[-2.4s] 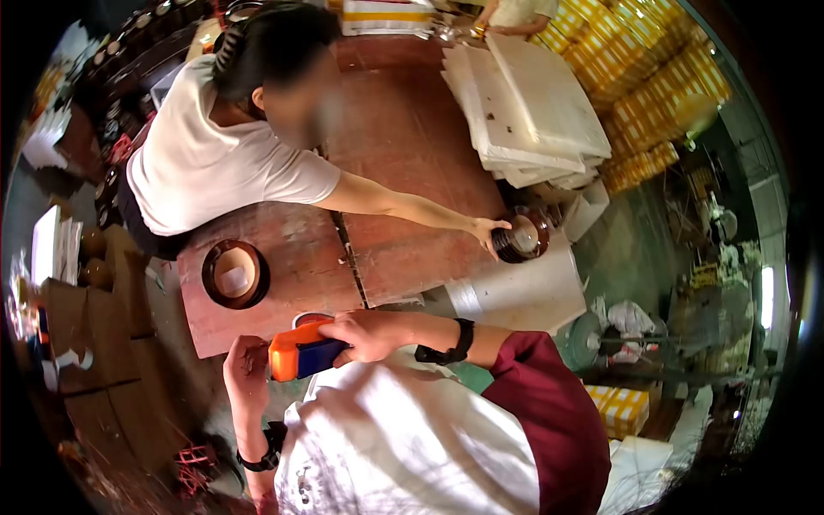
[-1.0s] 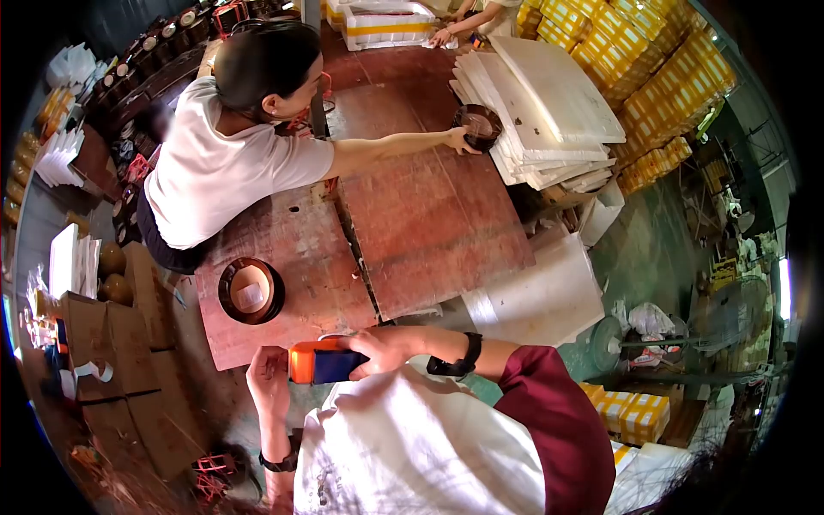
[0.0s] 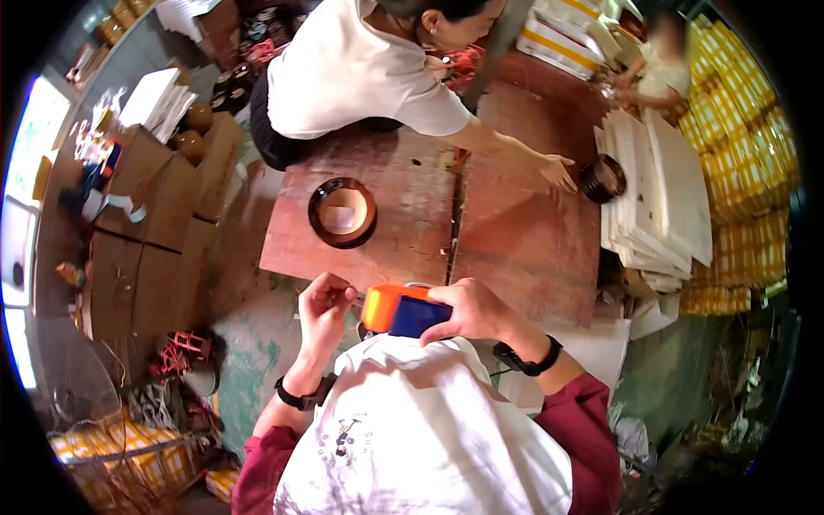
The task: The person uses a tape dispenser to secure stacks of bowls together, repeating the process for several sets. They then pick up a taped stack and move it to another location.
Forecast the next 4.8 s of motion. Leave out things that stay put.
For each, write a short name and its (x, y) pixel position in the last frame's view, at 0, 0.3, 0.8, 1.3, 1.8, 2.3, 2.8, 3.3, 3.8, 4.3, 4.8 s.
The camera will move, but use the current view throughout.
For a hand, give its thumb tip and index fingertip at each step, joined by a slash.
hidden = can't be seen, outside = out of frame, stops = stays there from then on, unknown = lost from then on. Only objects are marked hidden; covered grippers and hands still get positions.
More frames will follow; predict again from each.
blue and orange tape dispenser: (406, 312) (416, 311) (430, 269) (390, 208) (372, 193) (388, 200) (395, 204) (410, 203) (427, 208) (425, 213) (425, 203)
left hand: (353, 291)/(349, 293) (339, 285)/(335, 292) (282, 242)/(280, 248) (265, 204)/(267, 208) (311, 210)/(311, 218) (322, 211)/(320, 220) (298, 203)/(323, 202) (319, 203)/(309, 187) unknown
right hand: (421, 345)/(435, 308) (432, 337)/(453, 305) (437, 282)/(448, 276) (390, 205)/(406, 215) (366, 185)/(388, 197) (384, 191)/(403, 204) (390, 195)/(407, 209) (412, 199)/(420, 217) (425, 198)/(433, 216) (421, 205)/(428, 221) (427, 195)/(432, 213)

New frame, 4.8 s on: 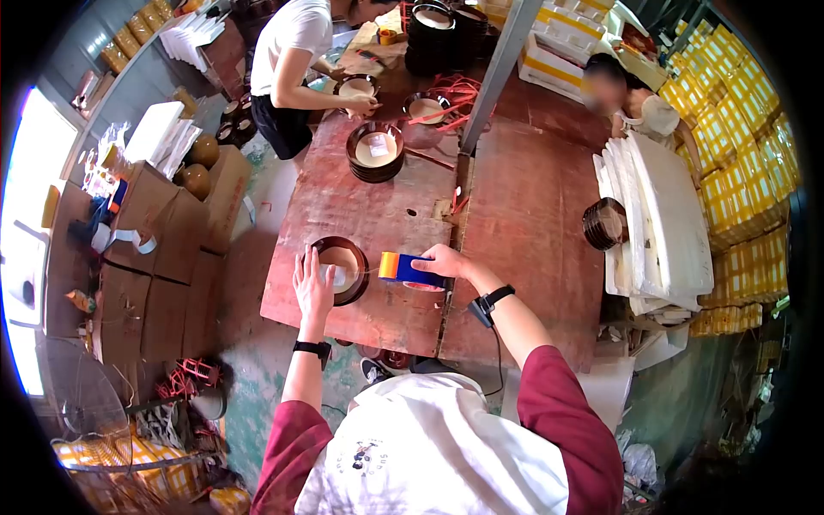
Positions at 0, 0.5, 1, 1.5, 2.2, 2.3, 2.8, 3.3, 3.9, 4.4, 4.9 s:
blue and orange tape dispenser: (412, 269) (412, 261) (412, 269) (412, 270) (450, 280) (445, 280) (408, 276) (386, 273) (381, 274) (374, 276) (432, 292)
left hand: (332, 268)/(313, 248) (332, 266)/(311, 246) (332, 266)/(312, 244) (368, 291)/(352, 259) stops
right hand: (412, 264)/(420, 277) (408, 259)/(428, 260) (413, 265)/(417, 276) (410, 265)/(414, 273) (452, 281)/(465, 287) (441, 281)/(460, 280) (397, 273)/(418, 269) (372, 270)/(395, 263) (374, 263)/(392, 260) (381, 264)/(381, 265) (429, 274)/(439, 280)

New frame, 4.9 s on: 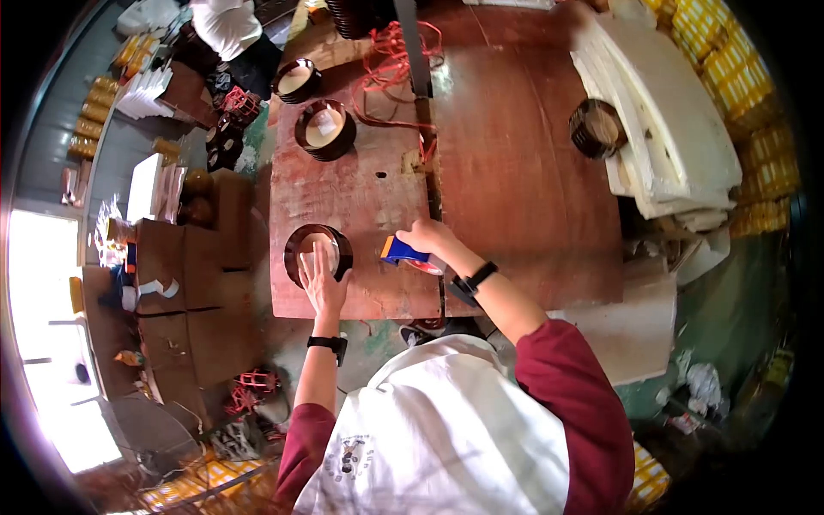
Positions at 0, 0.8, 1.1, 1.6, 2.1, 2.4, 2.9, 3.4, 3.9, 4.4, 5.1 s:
blue and orange tape dispenser: (409, 252) (490, 303) (485, 308) (464, 322) (438, 314) (429, 321) (415, 329) (380, 328) (334, 329) (314, 343) (305, 332)
stack of dark brown bowls: (318, 256) (313, 258) (313, 257) (318, 258) (326, 271) stops
left hand: (349, 273)/(321, 243) (356, 272)/(355, 259) (352, 232)/(351, 228) (298, 240)/(302, 242) (301, 284)/(305, 282) (299, 286)/(307, 285) (301, 286)/(309, 283) (301, 290)/(307, 283) (287, 322)/(300, 320) (250, 352)/(277, 354) (261, 340)/(268, 342)
right hand: (399, 234)/(416, 237) (502, 284)/(500, 307) (498, 283)/(495, 306) (474, 300)/(477, 326) (441, 291)/(449, 317) (431, 300)/(444, 326) (417, 308)/(432, 331) (381, 305)/(391, 328) (327, 319)/(361, 326) (297, 343)/(343, 331) (287, 331)/(331, 316)

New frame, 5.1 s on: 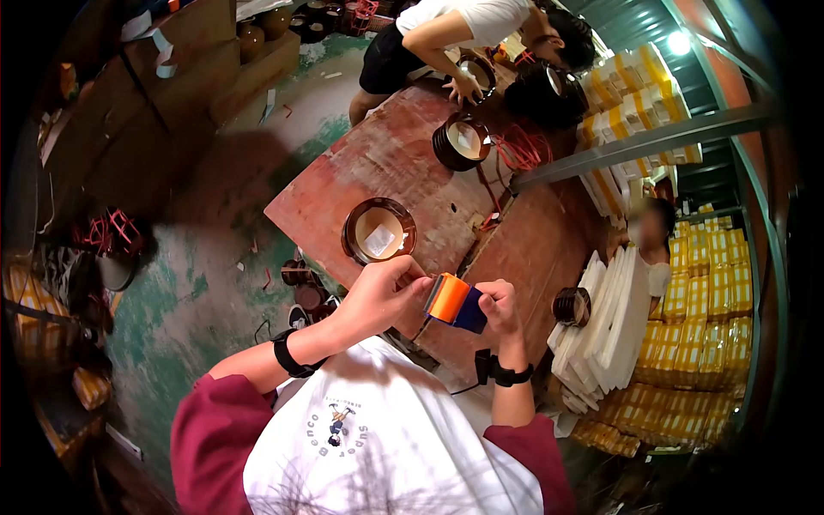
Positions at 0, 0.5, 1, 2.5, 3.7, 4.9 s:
blue and orange tape dispenser: (457, 303) (476, 322) (460, 319) (458, 263) (463, 247) (479, 268)
left hand: (427, 279)/(418, 283) (444, 300)/(429, 302) (415, 292)/(418, 288) (305, 187)/(301, 194) (340, 221)/(333, 223) (397, 245)/(391, 204)
right hand: (481, 298)/(480, 306) (508, 332)/(491, 318) (476, 332)/(486, 320) (463, 246)/(477, 272) (466, 222)/(474, 251) (484, 249)/(489, 274)

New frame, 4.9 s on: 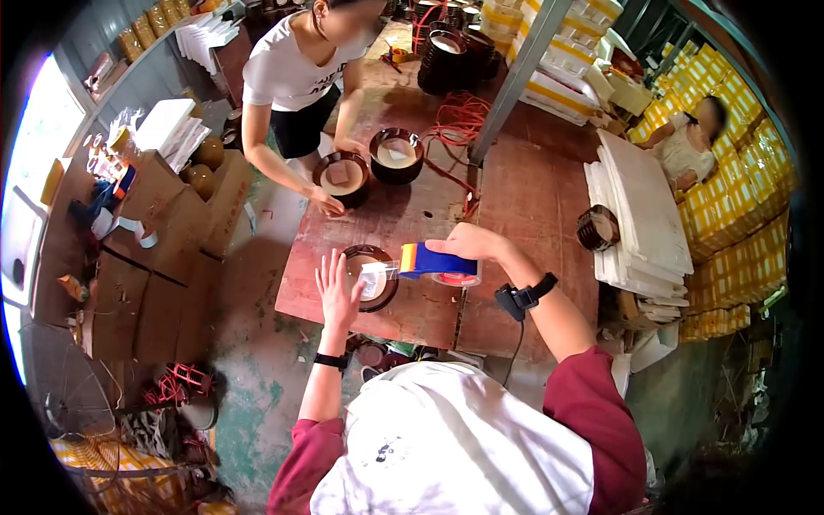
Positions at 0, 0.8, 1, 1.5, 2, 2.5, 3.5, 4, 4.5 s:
blue and orange tape dispenser: (439, 263) (452, 273) (467, 275) (466, 277) (463, 282) (459, 298) (438, 285) (431, 297) (428, 288)
stack of dark brown bowls: (366, 278) (366, 278) (366, 278) (362, 280) (362, 280) (365, 270) (394, 235) stops
right hand: (428, 245)/(457, 260) (453, 264)/(456, 276) (469, 267)/(471, 280) (467, 270)/(474, 279) (465, 273)/(469, 286) (462, 287)/(466, 303) (453, 280)/(444, 284) (444, 289)/(437, 295) (446, 283)/(438, 289)

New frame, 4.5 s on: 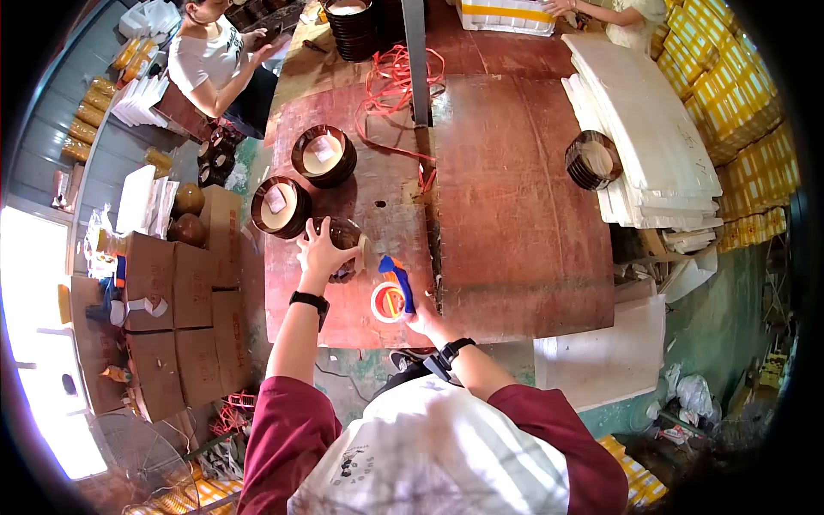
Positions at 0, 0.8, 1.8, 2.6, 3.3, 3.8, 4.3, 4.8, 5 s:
blue and orange tape dispenser: (393, 291) (395, 310) (379, 297) (390, 279) (365, 330) (392, 311) (369, 295) (363, 306) (374, 309)
left hand: (359, 254)/(328, 218) (346, 272)/(360, 234) (348, 229)/(324, 223) (349, 229)/(329, 221) (353, 230)/(331, 221) (351, 230)/(323, 220) (344, 230)/(319, 223) stops
right hand: (411, 280)/(404, 290) (409, 285)/(397, 298) (383, 275)/(374, 288) (381, 255)/(382, 272) (349, 318)/(359, 326) (381, 307)/(398, 288) (354, 287)/(361, 275) (354, 292)/(357, 274) (362, 295)/(364, 280)

